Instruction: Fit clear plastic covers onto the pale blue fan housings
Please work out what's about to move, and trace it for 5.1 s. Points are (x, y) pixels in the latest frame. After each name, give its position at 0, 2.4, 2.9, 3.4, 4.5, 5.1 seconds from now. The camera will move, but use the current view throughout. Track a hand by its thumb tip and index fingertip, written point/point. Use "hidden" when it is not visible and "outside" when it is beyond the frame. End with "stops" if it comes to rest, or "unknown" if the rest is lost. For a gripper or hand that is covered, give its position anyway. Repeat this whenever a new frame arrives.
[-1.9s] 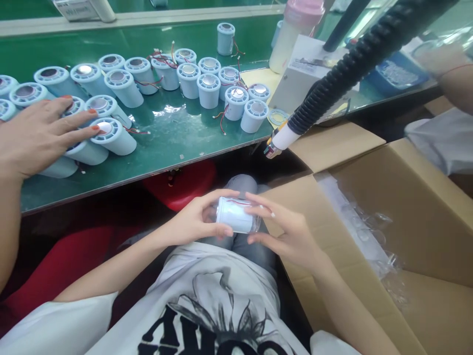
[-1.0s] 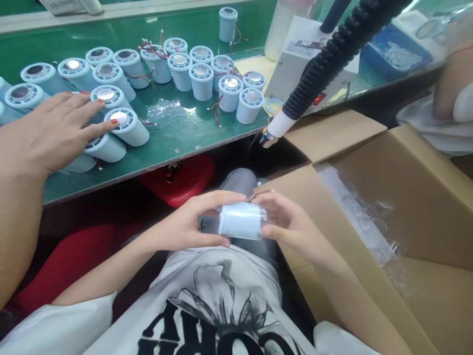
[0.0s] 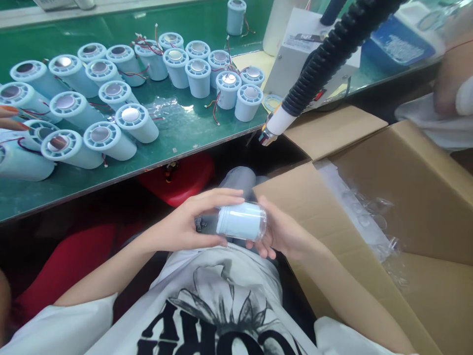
pale blue fan housing: (239, 222) (191, 12) (218, 15) stops
pale blue fan housing: hidden hidden hidden hidden (225, 204) (228, 216)
clear plastic cover: hidden hidden (356, 192) (373, 185) (246, 179) (240, 215)
left hand: (224, 246)/(244, 201) (204, 27)/(194, 27) (162, 42)/(180, 81) unknown

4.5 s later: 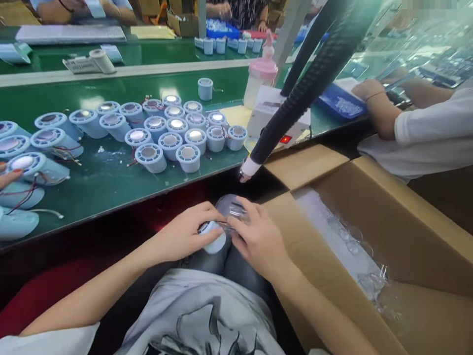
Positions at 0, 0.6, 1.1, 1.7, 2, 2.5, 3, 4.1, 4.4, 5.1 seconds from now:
pale blue fan housing: (212, 237) (215, 248) (207, 251) (209, 256) (209, 253) (241, 193) (214, 203) (158, 245) (165, 245) (163, 260)
clear plastic cover: (232, 212) (225, 248) (216, 252) (217, 256) (217, 253) (245, 198) (243, 210) (209, 255) (190, 290) (207, 260)
left hand: (223, 231)/(227, 230) (216, 272)/(225, 230) (204, 276)/(214, 226) (203, 288)/(215, 232) (202, 282)/(213, 225) (242, 188)/(241, 170) (211, 212)/(210, 185) (162, 265)/(146, 227) (173, 265)/(151, 231) (167, 273)/(155, 237)
right hand: (237, 231)/(225, 219) (229, 233)/(237, 252) (220, 273)/(217, 233) (223, 267)/(223, 239) (224, 248)/(224, 234) (256, 193)/(248, 192) (251, 207)/(248, 197) (211, 251)/(214, 211) (191, 284)/(177, 245) (208, 251)/(207, 214)

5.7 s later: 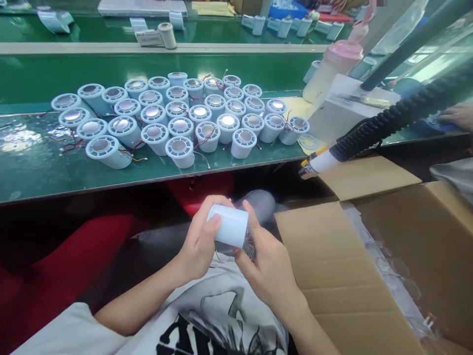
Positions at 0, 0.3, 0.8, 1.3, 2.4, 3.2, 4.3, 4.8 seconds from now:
pale blue fan housing: (228, 226) (227, 226) (227, 228) (232, 234) (219, 206) (250, 207) (264, 245) (225, 230)
clear plastic cover: (244, 247) (244, 248) (242, 249) (244, 257) (242, 204) (264, 209) (278, 246) (238, 234)
left hand: (225, 215)/(232, 210) (229, 217)/(233, 212) (230, 217)/(235, 214) (219, 217)/(234, 216) (229, 208)/(231, 200) (251, 226)/(257, 186) (261, 286)/(272, 211) (213, 267)/(237, 199)
right hand: (241, 242)/(242, 203) (241, 243)/(241, 203) (238, 247)/(240, 207) (237, 253)/(242, 210) (241, 213)/(233, 208) (266, 228)/(263, 203) (292, 244)/(276, 222) (252, 210)/(246, 220)

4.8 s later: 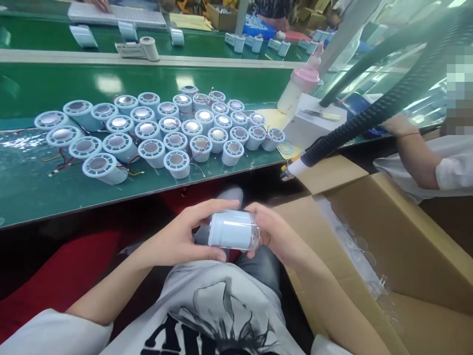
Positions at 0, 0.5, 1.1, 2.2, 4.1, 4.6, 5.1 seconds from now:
pale blue fan housing: (231, 230) (281, 187) (285, 193) (281, 227) hidden (192, 66) (192, 66)
clear plastic cover: (242, 232) (278, 194) (276, 201) (278, 231) hidden hidden hidden
pale blue fan housing: (177, 164) (177, 164) (177, 164) (177, 164) (177, 164) (173, 168) (197, 198)
left hand: (225, 261)/(238, 204) (278, 188)/(277, 174) (271, 206)/(271, 183) (260, 260)/(271, 204) unknown
right hand: (252, 211)/(245, 220) (283, 186)/(270, 191) (279, 189)/(274, 196) (279, 251)/(281, 213) unknown

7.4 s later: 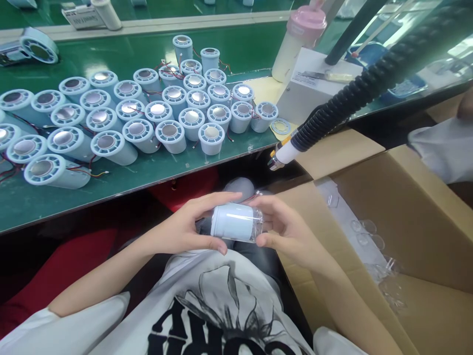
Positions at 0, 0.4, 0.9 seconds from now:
pale blue fan housing: (233, 222) (227, 219) (223, 217)
left hand: (225, 254)/(240, 194) (222, 248)/(236, 192) (217, 241)/(228, 189)

